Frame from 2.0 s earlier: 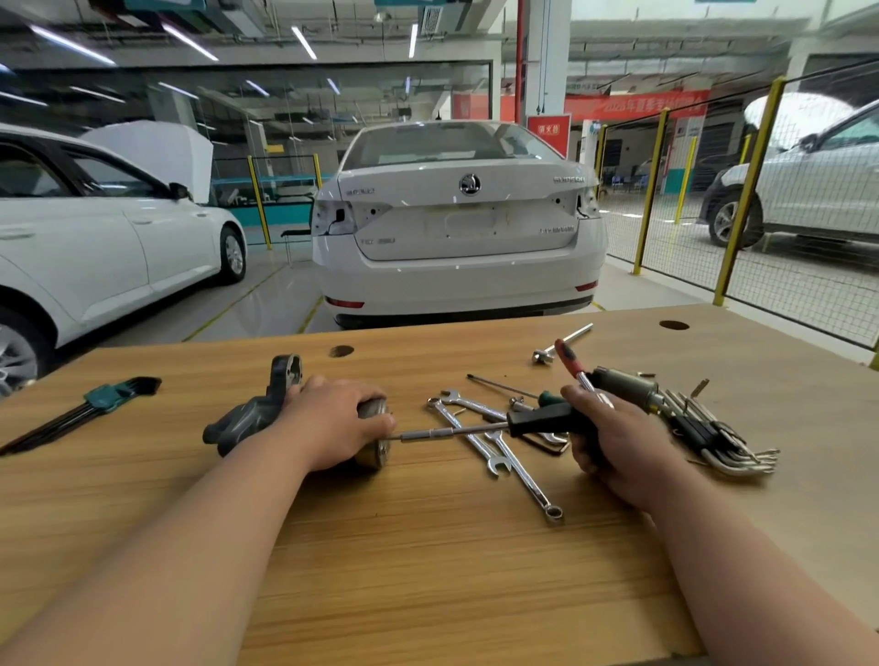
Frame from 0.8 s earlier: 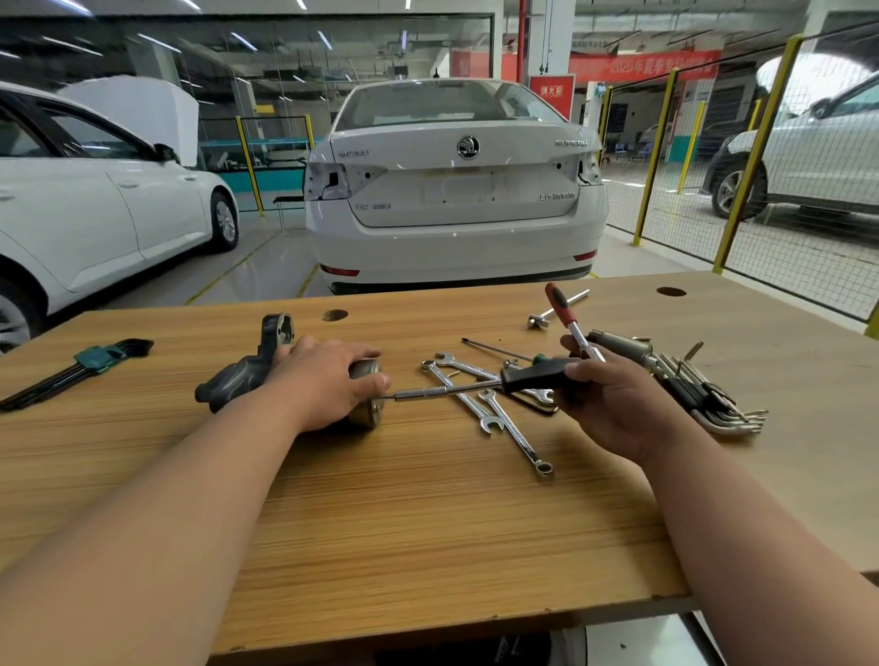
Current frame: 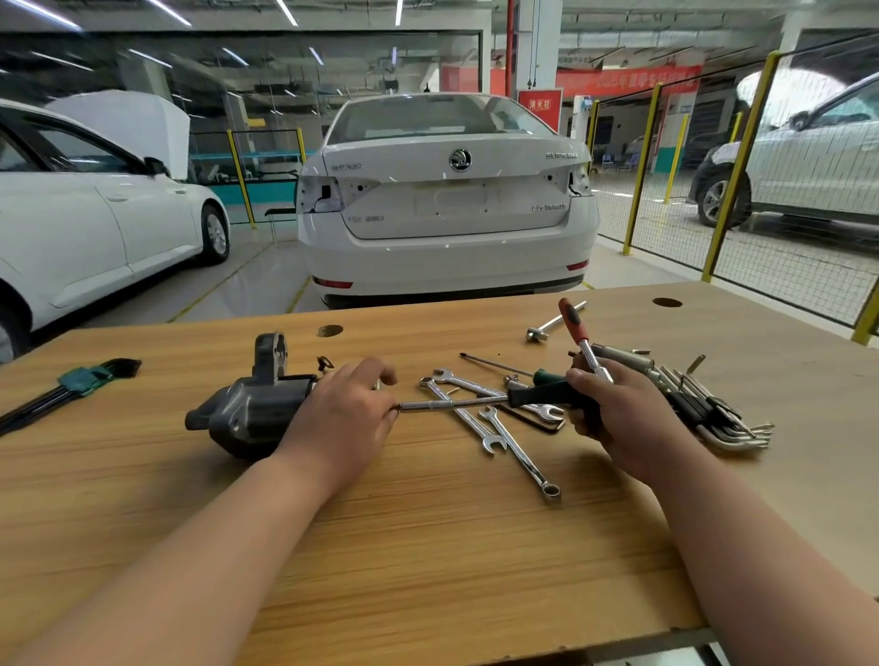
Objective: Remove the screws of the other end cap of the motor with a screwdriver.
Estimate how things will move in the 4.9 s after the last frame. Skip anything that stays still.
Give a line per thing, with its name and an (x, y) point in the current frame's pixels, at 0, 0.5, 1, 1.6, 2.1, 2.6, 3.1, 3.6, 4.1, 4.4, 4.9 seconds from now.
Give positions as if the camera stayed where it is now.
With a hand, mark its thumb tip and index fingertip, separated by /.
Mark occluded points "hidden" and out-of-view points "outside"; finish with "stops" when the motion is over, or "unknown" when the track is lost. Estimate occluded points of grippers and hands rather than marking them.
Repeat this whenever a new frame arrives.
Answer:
black cylindrical motor body with rotor: (313, 409) (347, 404) stops
left hand: (393, 411)/(392, 410) (401, 417)/(371, 354) (394, 412)/(380, 350) (389, 396)/(377, 353) stops
right hand: (564, 375)/(560, 373) (572, 354)/(567, 379) (558, 399)/(554, 369) (563, 382)/(555, 362) (570, 399)/(558, 359) (567, 365)/(557, 377) (563, 392)/(553, 365) (568, 365)/(552, 368) (558, 383)/(551, 366) (562, 369)/(551, 371) (559, 374)/(551, 365)

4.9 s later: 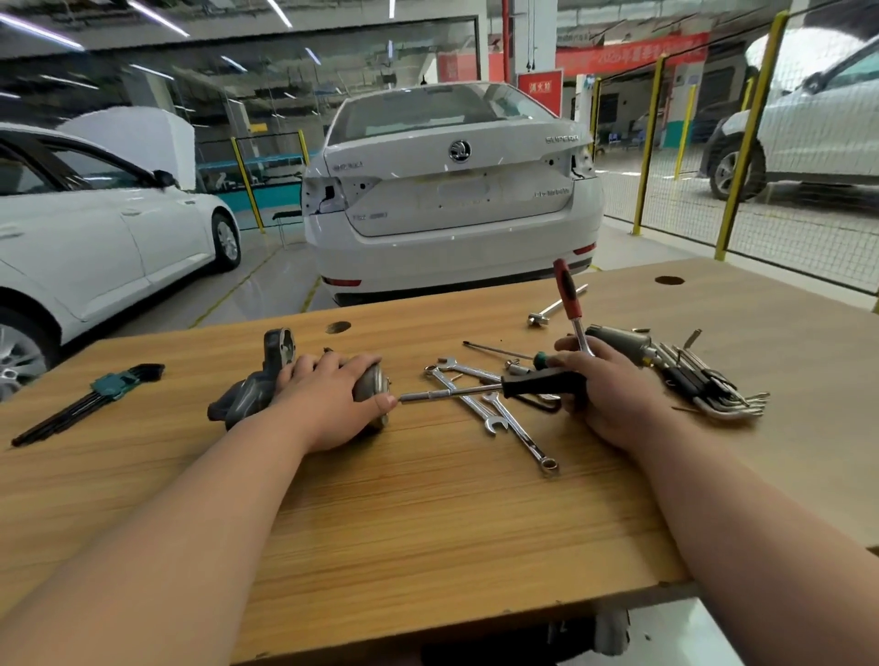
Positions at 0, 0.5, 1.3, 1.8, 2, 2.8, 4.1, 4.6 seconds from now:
left hand: (394, 391)/(378, 348) (391, 381)/(379, 345) (384, 368)/(379, 345) (411, 384)/(378, 348) (409, 386)/(376, 350) (408, 389)/(377, 351) (414, 384)/(374, 352) (419, 397)/(372, 351)
right hand: (555, 355)/(548, 346) (557, 368)/(549, 344) (558, 369)/(551, 339) (561, 363)/(554, 336) (558, 367)/(550, 340) (562, 340)/(546, 360) (555, 355)/(546, 357) (561, 390)/(549, 351)

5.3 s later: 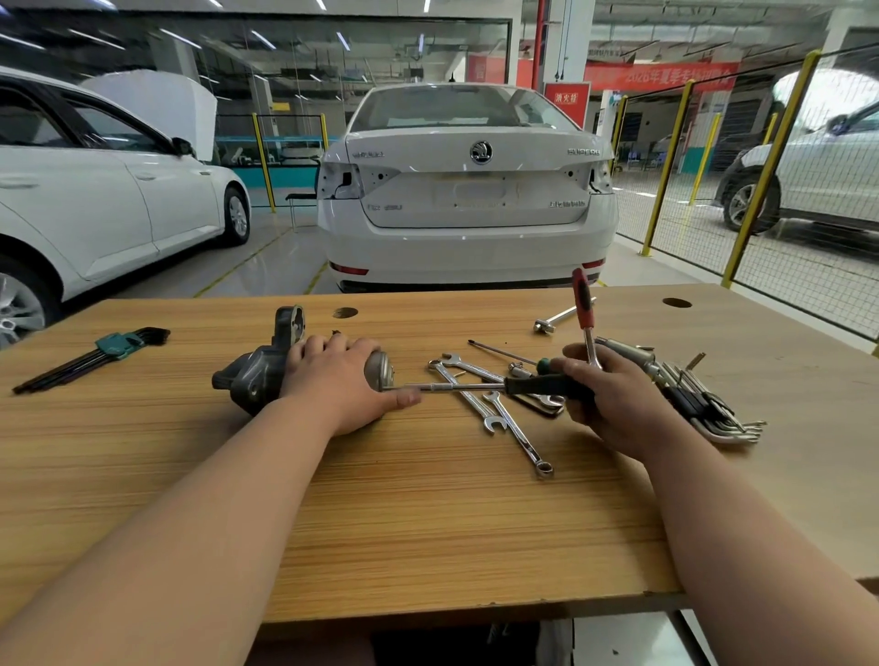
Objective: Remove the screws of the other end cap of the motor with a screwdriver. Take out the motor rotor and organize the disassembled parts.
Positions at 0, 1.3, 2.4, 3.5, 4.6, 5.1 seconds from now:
black socket driver with red-handled ratchet: (540, 386) (559, 386) (613, 348) (491, 371) (467, 386) (467, 386)
gray metal motor end housing: (258, 373) (272, 376) (272, 376) (262, 370) (287, 354) (311, 364)
black cylindrical motor body with rotor: (361, 375) (353, 384) (353, 384) (362, 381) (329, 391) (380, 383)
long motor through-bolt: hidden (400, 394) (535, 374) hidden (560, 393) (560, 393)
left hand: (420, 394)/(378, 340) (477, 388)/(486, 395) (598, 421)/(601, 432) (405, 411)/(391, 336) (315, 414)/(335, 335) (342, 402)/(350, 331)
right hand: (562, 370)/(558, 355) (593, 360)/(585, 361) (622, 348)/(620, 345) (516, 368)/(517, 370) (325, 423)/(338, 356) (369, 406)/(373, 342)

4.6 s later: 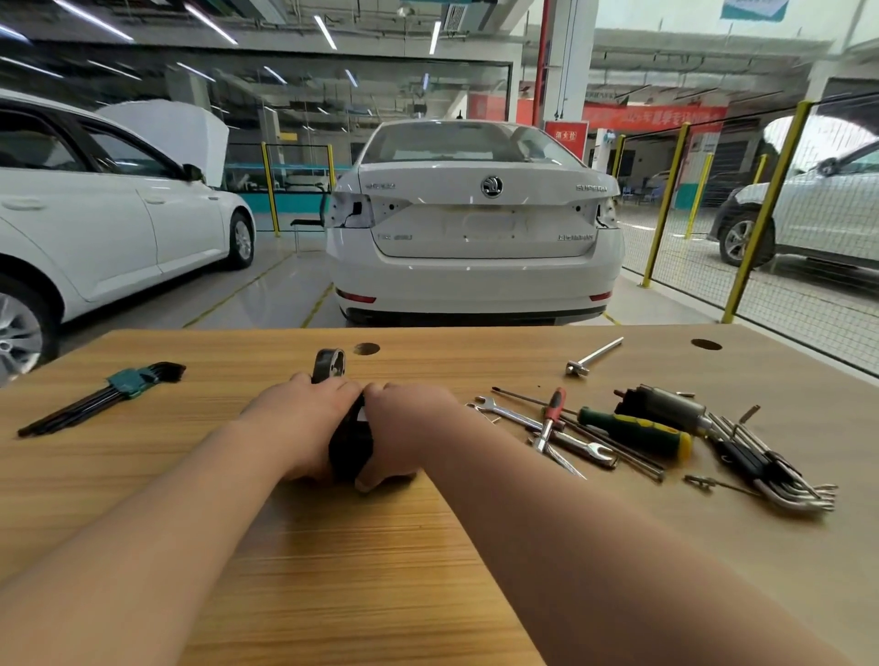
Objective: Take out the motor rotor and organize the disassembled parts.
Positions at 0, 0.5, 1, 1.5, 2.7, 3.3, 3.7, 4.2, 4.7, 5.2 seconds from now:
gray metal motor end housing: (316, 398) (345, 411) (349, 406) (367, 420) (337, 440) (348, 438) (352, 437) (349, 434) (345, 430) (314, 424)
black cylindrical motor body with rotor: (364, 442) (422, 436) (500, 426) (473, 453) (482, 446) stops
set of small planetary gears: hidden hidden (377, 418) (390, 421) hidden hidden hidden hidden (438, 457) (505, 460)
left hand: (347, 467)/(367, 379) (379, 454)/(387, 377) (392, 448)/(360, 362) (412, 470)/(363, 380) (409, 488)/(357, 396) (404, 485)/(343, 396) (409, 485)/(345, 395) (390, 482)/(339, 396) (404, 475)/(328, 391) (374, 456)/(291, 385)
right hand: (360, 478)/(370, 401) (409, 460)/(411, 388) (464, 456)/(493, 390) (436, 491)/(474, 415) (353, 421)/(378, 403) (378, 410)/(414, 435) (398, 393)/(417, 418) (359, 442)/(399, 457) (429, 434)/(419, 425) (383, 496)/(379, 458)

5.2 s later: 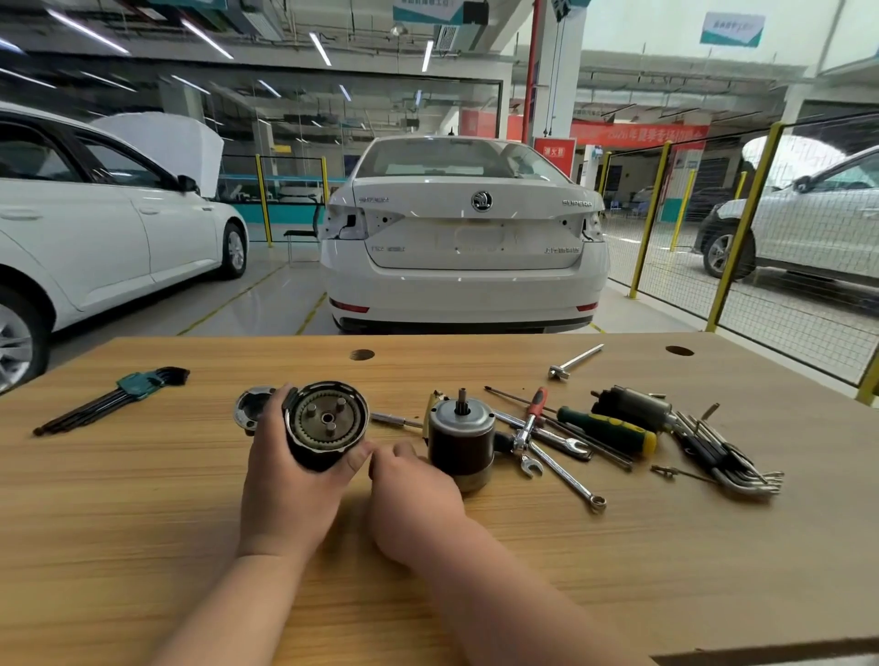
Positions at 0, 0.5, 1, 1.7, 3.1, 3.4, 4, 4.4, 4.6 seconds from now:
gray metal motor end housing: (316, 420) (316, 421) (386, 443) (397, 449) (397, 449) (396, 449) (396, 450) (392, 450) (357, 441)
set of small planetary gears: (490, 450) (544, 454) (592, 457) (580, 461) (595, 474) (580, 469) (586, 468) stops
left hand: (371, 447)/(296, 384) (373, 450)/(296, 387) (428, 492)/(381, 404) (429, 503)/(390, 409) (426, 502)/(390, 409) (425, 501)/(389, 408) (427, 503)/(392, 407) (427, 497)/(388, 406) (348, 404)/(332, 400)
right hand: (378, 486)/(374, 452) (389, 485)/(388, 465) (575, 430)/(565, 427) (586, 432)/(572, 420) (593, 476)/(587, 444) (574, 466)/(571, 433) (566, 471)/(554, 451) (587, 432)/(584, 427) (549, 413)/(553, 470)

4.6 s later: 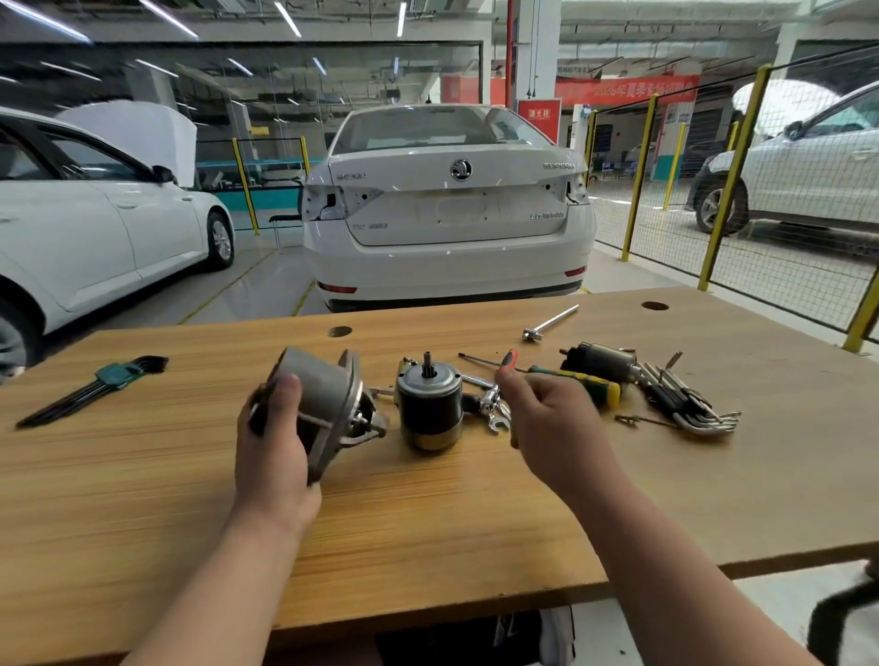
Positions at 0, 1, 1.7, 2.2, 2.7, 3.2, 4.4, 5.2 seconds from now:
gray metal motor end housing: (316, 408) (321, 459) (354, 466) (356, 444) (355, 412) (315, 416) (270, 399) (235, 399)
pinion drive shaft assembly: hidden hidden hidden (356, 498) (356, 498) (346, 497) (421, 431) (376, 445)
left hand: (299, 371)/(293, 371) (266, 414)/(277, 434) (346, 437)/(344, 445) (344, 413)/(345, 418) (353, 370)/(337, 394) (301, 400)/(289, 409) (261, 402)/(260, 420) (232, 422)/(243, 440)
right hand: (500, 368)/(503, 421) (314, 428)/(311, 402) (366, 426)/(374, 438) (369, 399)/(383, 404) (363, 364)/(362, 358) (316, 483)/(367, 399) (401, 451)/(423, 412) (343, 460)/(380, 406)

